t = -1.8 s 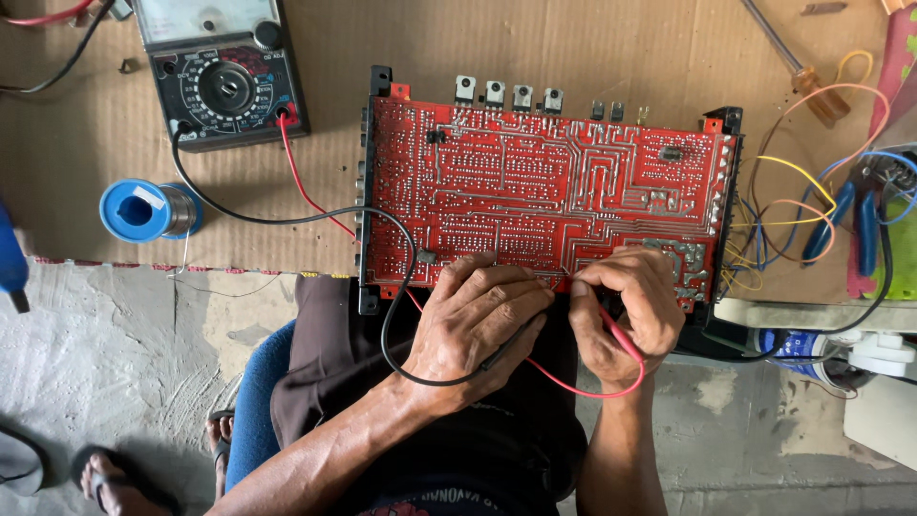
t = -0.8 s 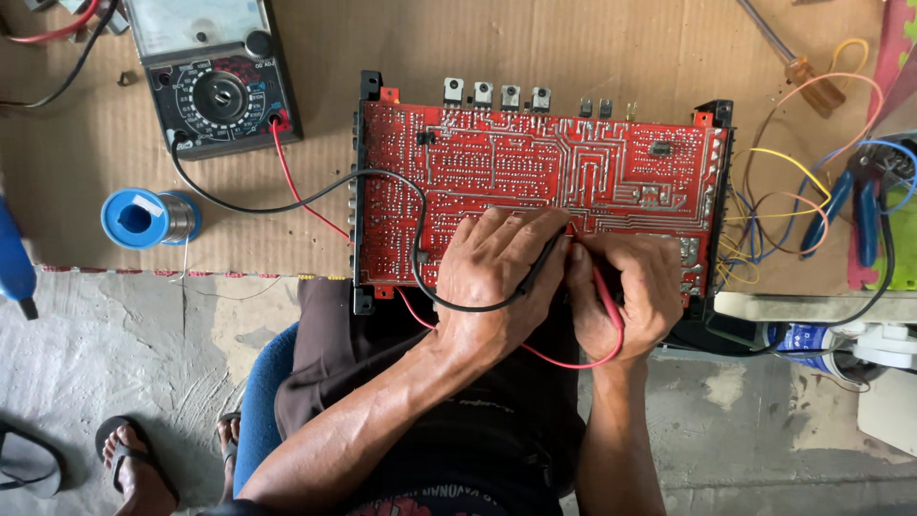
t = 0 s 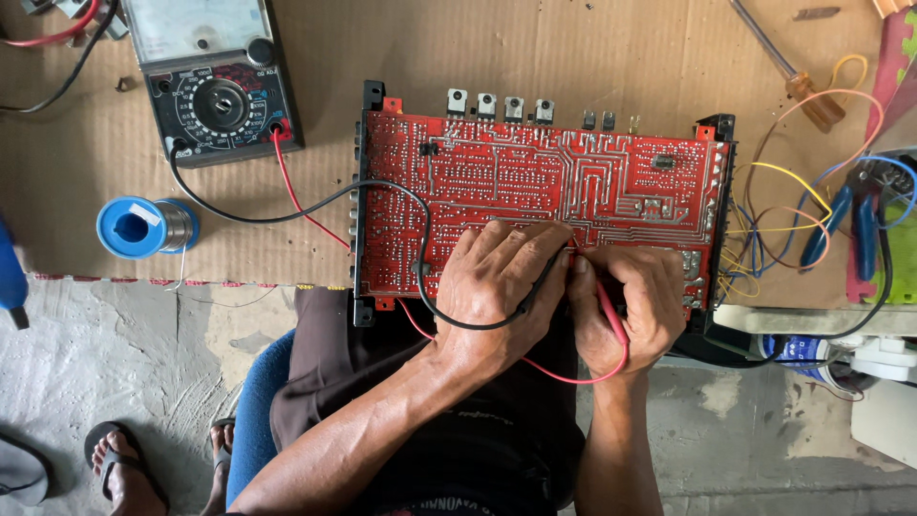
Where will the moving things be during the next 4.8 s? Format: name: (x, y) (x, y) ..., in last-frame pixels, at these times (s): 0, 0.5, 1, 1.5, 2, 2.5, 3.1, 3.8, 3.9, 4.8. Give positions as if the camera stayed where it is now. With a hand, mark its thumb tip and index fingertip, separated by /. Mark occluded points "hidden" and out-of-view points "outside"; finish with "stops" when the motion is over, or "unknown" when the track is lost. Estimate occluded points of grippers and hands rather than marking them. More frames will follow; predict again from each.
red multimeter probe: (603, 298) (599, 296) (611, 305) (620, 267) (616, 264) (621, 258) (609, 249) (615, 250) (615, 246) (631, 247)
black multimeter probe: (542, 278) (541, 279) (540, 279) (539, 254) (539, 263) (538, 259) (535, 261) (534, 263) (535, 262) (539, 269)
left hand: (565, 253)/(569, 234) (565, 255)/(566, 235) (566, 260)/(565, 237) (564, 244)/(561, 216) (568, 247)/(570, 218) (564, 248)/(565, 222) (559, 246)/(560, 219) (561, 246)/(560, 221) (562, 248)/(560, 221) (566, 254)/(567, 232)
right hand: (580, 256)/(589, 258) (577, 255)/(587, 258) (587, 257)/(599, 256) (591, 235)/(612, 226) (591, 234)/(609, 223) (590, 233)/(603, 220) (579, 214)/(583, 204) (585, 211)/(589, 206) (585, 210)/(589, 203) (603, 215)/(609, 210)

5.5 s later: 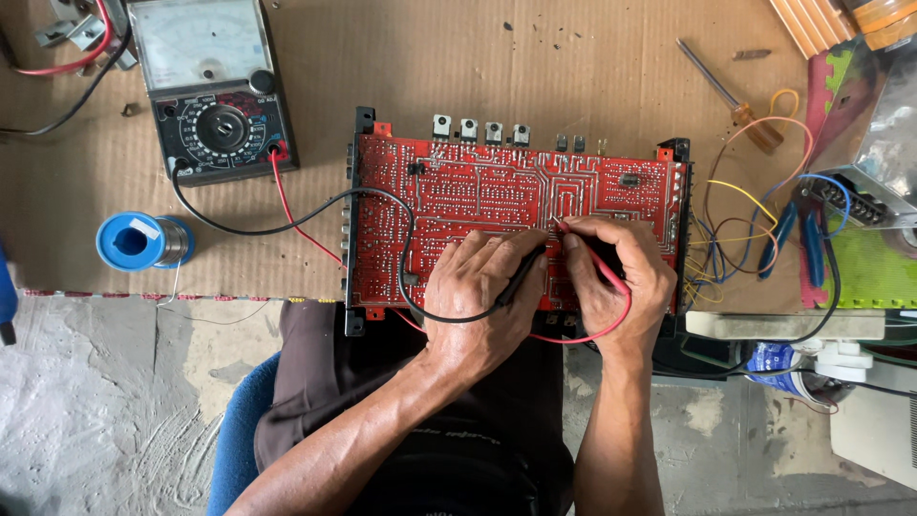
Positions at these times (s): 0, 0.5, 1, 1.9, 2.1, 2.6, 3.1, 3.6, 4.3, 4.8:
black multimeter probe: (520, 274) (521, 277) (521, 272) (519, 270) (497, 264) (397, 221) (373, 195) (374, 202) stops
left hand: (542, 260)/(543, 240) (543, 260)/(544, 240) (539, 262)/(542, 242) (537, 257)/(538, 233) (519, 247)/(522, 218) (423, 204)/(421, 177) (402, 182)/(402, 157) (401, 185)/(403, 162) stops

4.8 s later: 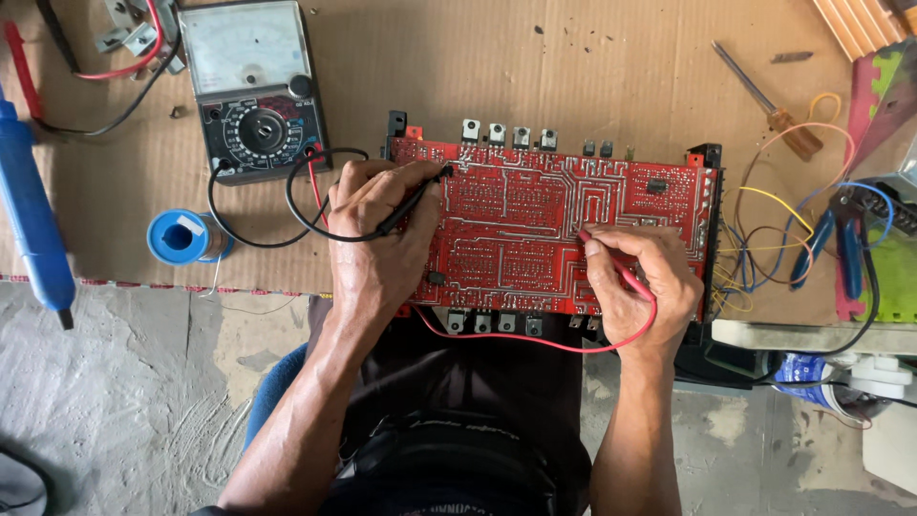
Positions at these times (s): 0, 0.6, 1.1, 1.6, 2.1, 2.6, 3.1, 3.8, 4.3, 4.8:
red multimeter probe: (619, 267) (617, 267) (617, 264) (614, 269) (616, 266) (616, 266) (615, 265) (497, 260) (492, 252) (492, 264)
black multimeter probe: (405, 205) (405, 207) (406, 206) (404, 208) (405, 209) (405, 209) (406, 214) (408, 286) (409, 282) (409, 294)
left hand: (434, 191)/(438, 170) (434, 191)/(440, 172) (434, 192)/(439, 173) (431, 192)/(437, 172) (432, 191)/(437, 172) (431, 191)/(437, 173) (433, 204)/(434, 180) (434, 260)/(429, 234) (434, 260)/(432, 240) (432, 265)/(433, 242)
right hand: (593, 239)/(598, 239) (593, 237)/(597, 236) (592, 240)/(596, 239) (591, 239)/(596, 238) (591, 238)/(595, 237) (590, 238)/(595, 237) (593, 239)/(597, 236) (475, 238)/(479, 223) (466, 234)/(472, 226) (468, 239)/(474, 235)

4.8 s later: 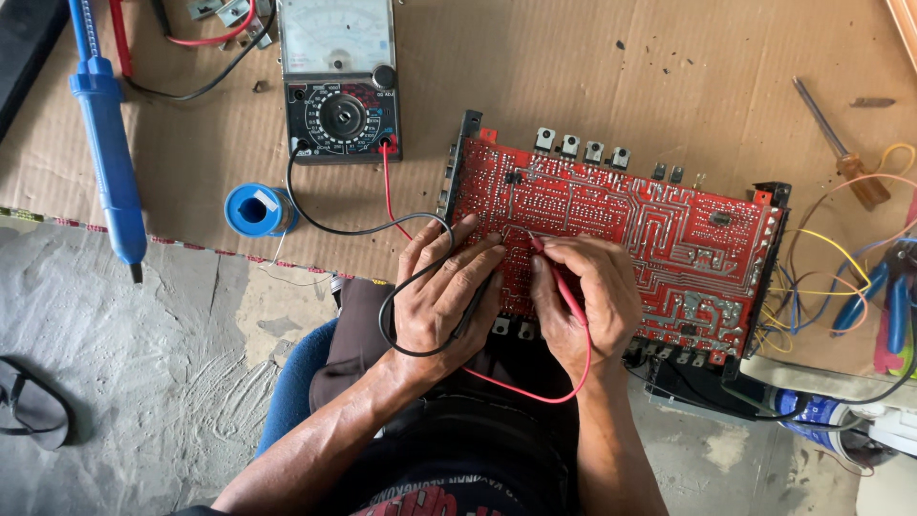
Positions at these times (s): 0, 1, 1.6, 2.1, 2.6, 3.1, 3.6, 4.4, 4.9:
red multimeter probe: (560, 280) (563, 278) (570, 280) (570, 273) (556, 248) (562, 246) (570, 250) (575, 271) (574, 273)
right hand: (538, 252)/(546, 249) (539, 248)/(543, 246) (552, 249)/(561, 246) (554, 248)/(562, 246) (527, 231)/(536, 222) (531, 229)/(538, 221) (549, 231)/(554, 223) (553, 250)/(562, 241) (553, 245)/(560, 240)

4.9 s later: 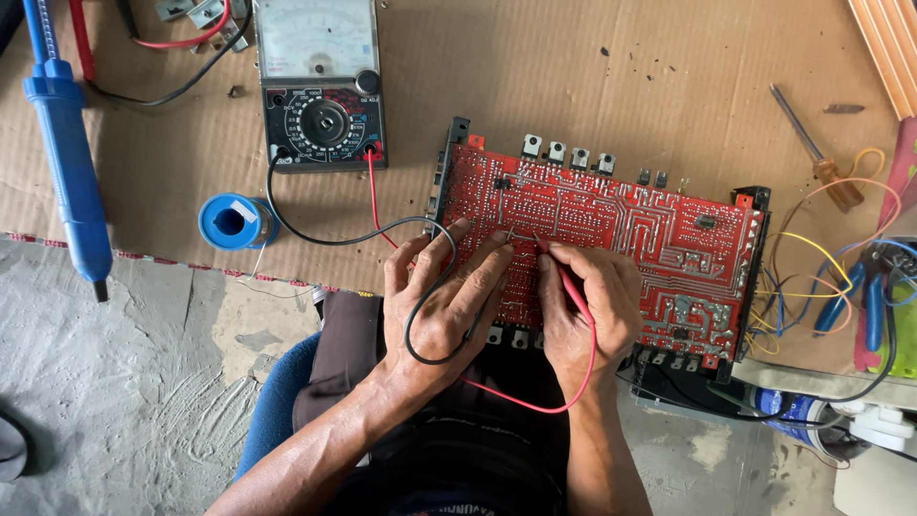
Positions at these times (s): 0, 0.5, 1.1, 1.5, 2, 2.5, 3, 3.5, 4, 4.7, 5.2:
red multimeter probe: (567, 282) (573, 282) (572, 275) (572, 276) (569, 263) (561, 258) (560, 261) (560, 260) (562, 262) (561, 261) (544, 283)
black multimeter probe: (481, 305) (483, 305) (483, 303) (485, 303) (486, 302) (485, 304) (485, 305) (485, 303) (484, 304) (484, 303) (441, 322)
left hand: (500, 277)/(512, 250) (501, 278)/(512, 249) (500, 276)/(511, 249) (500, 274)/(512, 248) (502, 278)/(514, 251) (503, 277)/(513, 250) (502, 277)/(514, 250) (503, 277)/(512, 250) (501, 276)/(513, 249) (502, 278)/(512, 249) (468, 291)/(469, 267)
right hand: (545, 253)/(553, 248) (551, 255)/(558, 247) (549, 252)/(556, 242) (550, 253)/(556, 243) (550, 245)/(555, 231) (537, 242)/(543, 227) (535, 240)/(541, 227) (537, 239)/(542, 226) (537, 242)/(545, 227) (536, 240)/(543, 227) (524, 267)/(525, 249)

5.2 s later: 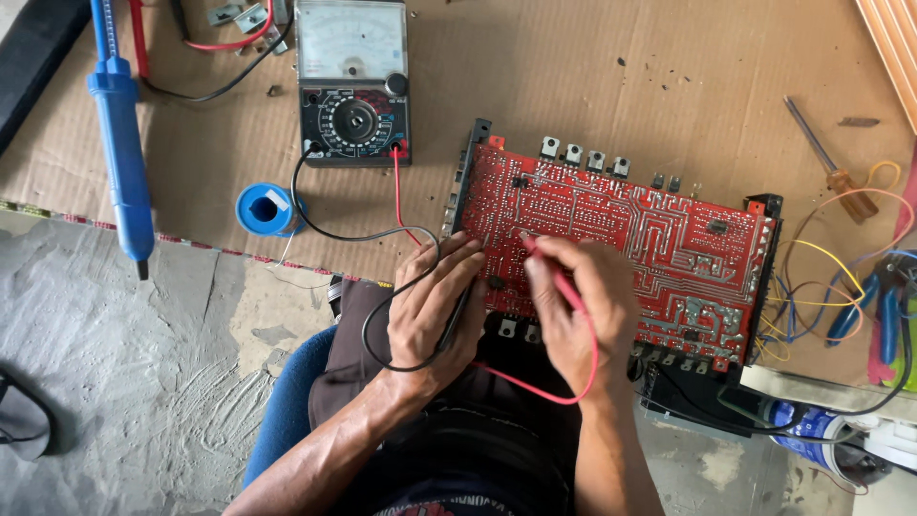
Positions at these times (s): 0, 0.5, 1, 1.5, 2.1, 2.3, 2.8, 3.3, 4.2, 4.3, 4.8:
red multimeter probe: (557, 277) (536, 288) (527, 288) (522, 285) (521, 283) (522, 282) (518, 281) (518, 284) (521, 328) (523, 344) (512, 326)
black multimeter probe: (458, 310) (435, 323) (436, 321) (443, 320) (442, 318) (441, 322) (442, 326) (446, 326) (428, 353) (429, 361) (434, 348)
left hand: (485, 282)/(487, 258) (462, 296)/(461, 275) (462, 292)/(463, 272) (465, 288)/(468, 266) (465, 288)/(470, 266) (465, 288)/(469, 267) (460, 291)/(465, 271) (466, 289)/(471, 268) (453, 322)/(457, 299) (453, 332)/(457, 309) (460, 317)/(459, 297)
right hand: (539, 262)/(540, 244) (513, 271)/(514, 257) (501, 270)/(505, 263) (498, 268)/(500, 259) (494, 265)/(496, 258) (498, 265)/(500, 258) (492, 268)/(495, 256) (488, 269)/(489, 257) (499, 306)/(502, 290) (494, 317)/(498, 305) (484, 306)/(491, 296)

